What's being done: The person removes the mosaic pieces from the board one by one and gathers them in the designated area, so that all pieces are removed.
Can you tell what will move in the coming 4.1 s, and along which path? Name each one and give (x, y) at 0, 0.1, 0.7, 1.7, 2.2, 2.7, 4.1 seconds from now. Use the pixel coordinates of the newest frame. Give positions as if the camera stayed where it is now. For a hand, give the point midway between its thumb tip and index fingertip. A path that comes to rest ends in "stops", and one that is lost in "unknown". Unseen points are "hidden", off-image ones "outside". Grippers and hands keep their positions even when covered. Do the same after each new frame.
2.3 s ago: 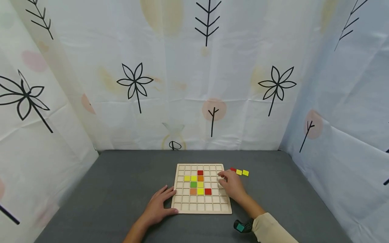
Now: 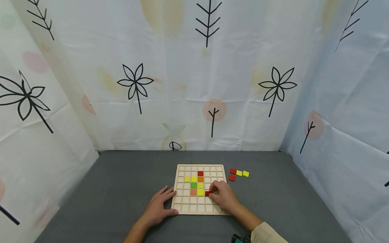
red square mosaic tile: (208, 194) (208, 193) (216, 185) (237, 180) stops
right hand: (209, 194) (210, 194) (217, 188) (239, 182) (241, 181) (241, 181) (217, 171)

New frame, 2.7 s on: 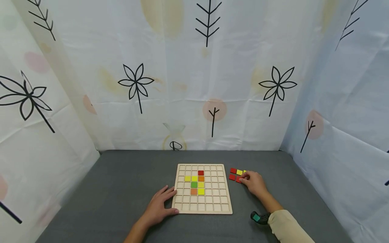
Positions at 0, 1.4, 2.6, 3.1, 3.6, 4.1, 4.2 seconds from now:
right hand: (241, 180) (217, 171) (200, 173) stops

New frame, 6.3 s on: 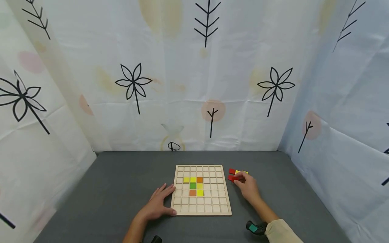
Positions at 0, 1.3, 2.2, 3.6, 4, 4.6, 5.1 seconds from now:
red square mosaic tile: (236, 178) (247, 182) hidden (247, 182) stops
right hand: (234, 180) (247, 183) (236, 175) (198, 180) stops

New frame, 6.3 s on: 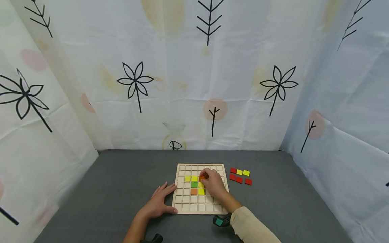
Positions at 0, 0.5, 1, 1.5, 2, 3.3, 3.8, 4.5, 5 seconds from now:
orange square mosaic tile: (202, 178) (211, 175) (222, 173) (236, 174) (246, 174) (254, 176) stops
right hand: (200, 179) (208, 176) (220, 174) (234, 174) (245, 174) (254, 175) (254, 174) (238, 171) (222, 174)

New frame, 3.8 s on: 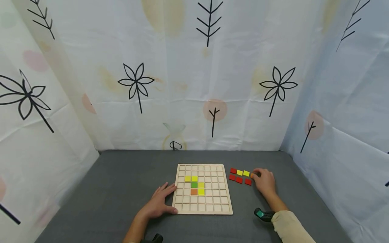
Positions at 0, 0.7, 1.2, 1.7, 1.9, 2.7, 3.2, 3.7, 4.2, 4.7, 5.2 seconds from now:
yellow square mosaic tile: (201, 185) (201, 185) (201, 185) (201, 185) (201, 185) (201, 185) (201, 185) (201, 185) (201, 185) (204, 182) (217, 179)
right hand: (254, 174) (238, 171) (222, 174) (210, 179) (206, 181) (200, 186) (200, 186) (200, 185) (199, 185) (203, 184) (216, 180)

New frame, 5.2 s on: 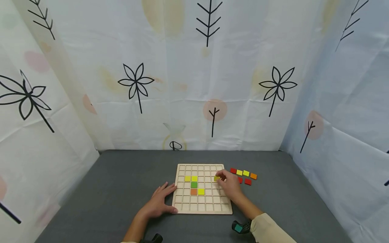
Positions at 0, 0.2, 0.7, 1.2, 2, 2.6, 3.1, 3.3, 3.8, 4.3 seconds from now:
yellow square mosaic tile: (217, 179) (222, 178) (237, 179) (250, 181) (255, 182) stops
right hand: (215, 179) (221, 179) (236, 180) (250, 182) (256, 183) (253, 179) (237, 176) (230, 176) (216, 178) (205, 183)

